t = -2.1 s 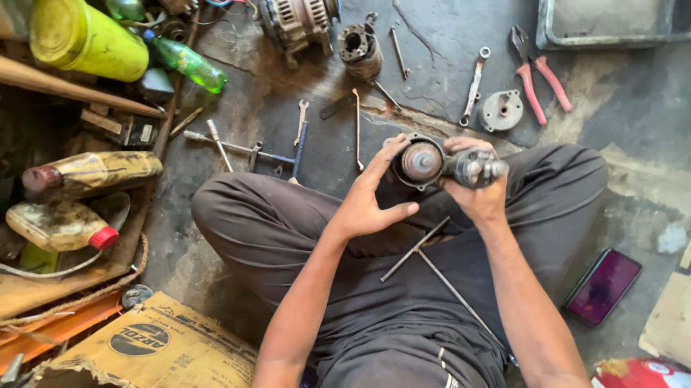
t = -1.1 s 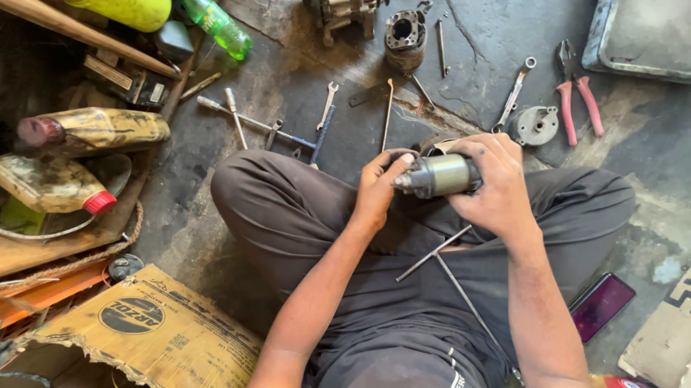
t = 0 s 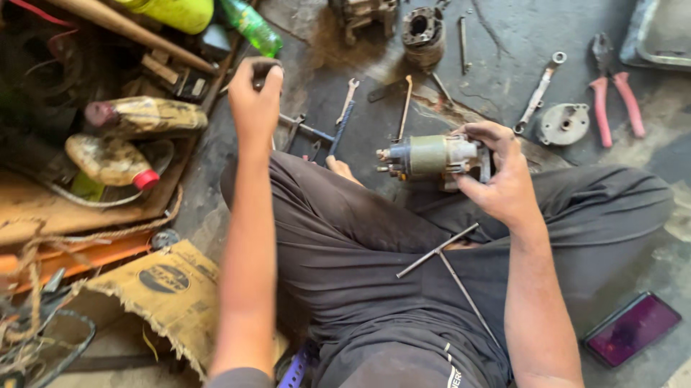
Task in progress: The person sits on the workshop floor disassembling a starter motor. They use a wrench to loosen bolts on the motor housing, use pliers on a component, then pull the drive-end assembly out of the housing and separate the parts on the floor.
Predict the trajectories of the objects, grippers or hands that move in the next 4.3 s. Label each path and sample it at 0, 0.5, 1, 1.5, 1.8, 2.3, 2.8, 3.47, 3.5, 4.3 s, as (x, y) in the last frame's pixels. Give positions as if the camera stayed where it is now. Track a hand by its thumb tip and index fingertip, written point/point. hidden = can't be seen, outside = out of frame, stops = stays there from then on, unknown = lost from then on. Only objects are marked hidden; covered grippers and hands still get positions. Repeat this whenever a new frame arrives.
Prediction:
starter motor: (437, 158) (445, 162) (439, 157) (442, 153) (451, 155) (471, 154) (458, 161) (435, 167) (437, 168) (445, 162)
long offset ring spanner: (405, 110) (405, 110) (405, 110) (405, 110) (405, 110) (405, 110) (405, 110) (408, 124) (408, 123) (549, 200)
steel offset ring spanner: (295, 134) (303, 132) (311, 105) (275, 92) (423, 170) (444, 167) (532, 91) (523, 96) stops
long bronze-coloured socket wrench: (267, 109) (270, 106) (314, 104) stops
left hand: (279, 63)/(278, 60) (307, 142)/(296, 126) (311, 94)/(307, 84) (247, 59)/(250, 63) (395, 112)/(400, 107) (431, 132)/(431, 132) (422, 175)/(427, 133) (374, 165)/(381, 151) (372, 164)/(381, 148) (382, 172)/(378, 158)
right hand: (459, 176)/(473, 128) (461, 177)/(479, 131) (457, 171)/(481, 127) (461, 169)/(482, 125) (464, 169)/(484, 125) (472, 209)/(471, 185) (534, 106)/(547, 95) (418, 109)/(406, 105) (419, 110)/(412, 106) (559, 226)/(530, 208)

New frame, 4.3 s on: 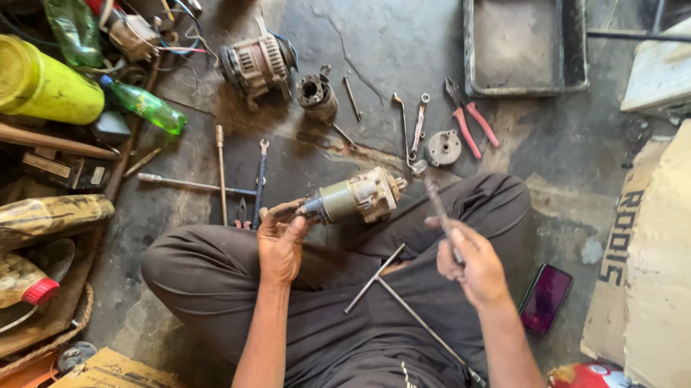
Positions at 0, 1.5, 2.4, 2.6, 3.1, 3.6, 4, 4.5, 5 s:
starter motor: (354, 198) (371, 195) (376, 190) stops
long offset ring spanner: (441, 213) (397, 248) (413, 252) (430, 255) (416, 257) (388, 227) (405, 261) (401, 263) (405, 255)
left hand: (301, 220)/(294, 207) (360, 220)/(375, 170) (376, 217)/(360, 175) (373, 218)/(360, 171) stops
right hand: (455, 233)/(431, 222) (396, 266)/(398, 237) (396, 221)/(393, 198) (394, 217)/(391, 200) (390, 212)/(394, 208) (380, 217)/(382, 200) (387, 211)/(388, 198) (383, 211)/(385, 201) (389, 220)/(391, 200)

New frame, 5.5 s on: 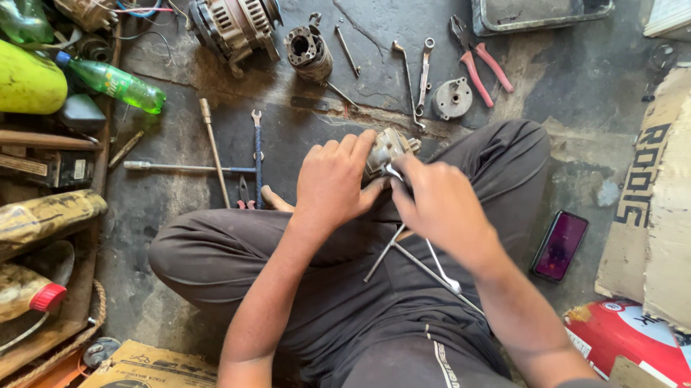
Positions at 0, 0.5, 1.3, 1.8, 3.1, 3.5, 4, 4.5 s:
long offset ring spanner: (423, 233) (422, 217) (400, 198) (426, 231) (415, 234) (403, 217) (418, 231) (398, 193)

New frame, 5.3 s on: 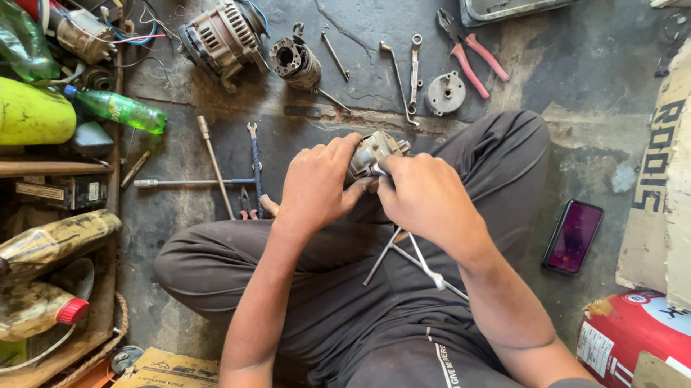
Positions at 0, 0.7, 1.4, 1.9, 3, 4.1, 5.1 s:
long offset ring spanner: (409, 232) (394, 190) (393, 237) (404, 196) (397, 192) (417, 177) (417, 171)
right hand: (382, 179)/(384, 175) (386, 181)/(385, 158) (382, 193)/(384, 174) (395, 188)/(390, 163) (390, 180)/(387, 160) (392, 168)/(396, 157) (379, 173)/(380, 163)

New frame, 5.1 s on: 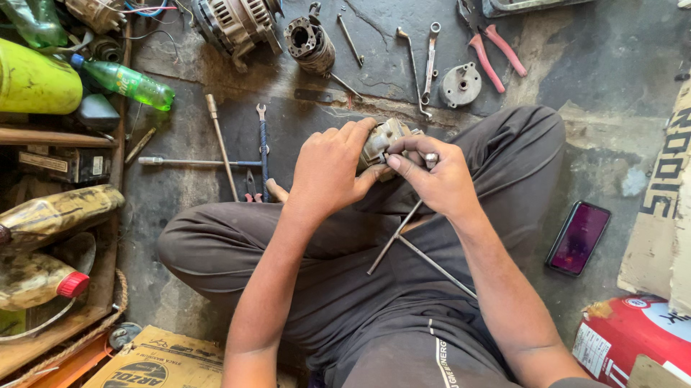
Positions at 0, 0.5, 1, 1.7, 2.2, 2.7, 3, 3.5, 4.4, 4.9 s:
long offset ring spanner: (430, 162) (428, 165) (432, 163) (433, 166) (434, 166) (434, 165) (436, 167) (431, 161) (491, 103) (427, 85)
left hand: (383, 171)/(371, 121) (381, 171)/(370, 121) (383, 171)/(371, 121) (384, 172)/(370, 121) (384, 172)/(372, 121) (382, 172)/(370, 120) (384, 172)/(370, 120) (373, 157)/(386, 135) (367, 170)/(381, 131) (368, 170)/(379, 129)
right hand: (390, 162)/(391, 152) (390, 160)/(393, 154) (392, 163)/(394, 151) (395, 164)/(397, 152) (395, 163)/(396, 149) (394, 164)/(397, 153) (410, 144)/(411, 137) (436, 89)/(440, 100) (442, 148)/(423, 131) (421, 119)/(420, 103)

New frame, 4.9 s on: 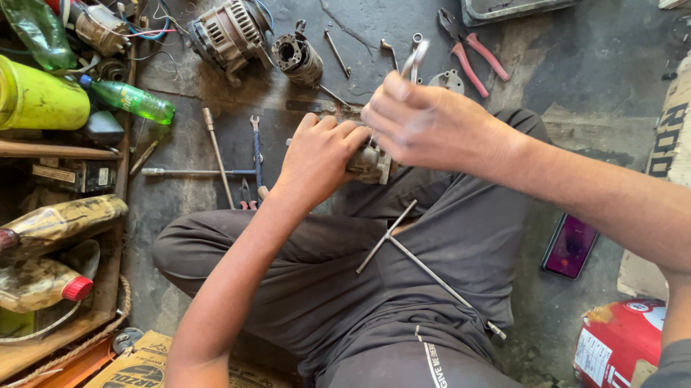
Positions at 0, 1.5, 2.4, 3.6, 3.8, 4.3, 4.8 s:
starter motor: (361, 160) (366, 154) (365, 154) (367, 150) (372, 154) stops
long offset ring spanner: (397, 92) (410, 66) (414, 83) (400, 171) (432, 113) (404, 71) (419, 137)
left hand: (353, 176)/(362, 135) (356, 154)/(362, 123) (371, 181)/(366, 144) (372, 168)/(366, 144) (373, 165)/(366, 142) (377, 180)/(367, 144) (381, 176)/(370, 140)
right hand: (394, 123)/(393, 108) (385, 119)/(406, 84) (418, 45)/(413, 94) (390, 165)/(394, 175) (468, 101)/(432, 118) outside/(409, 35) (405, 126)/(393, 138)

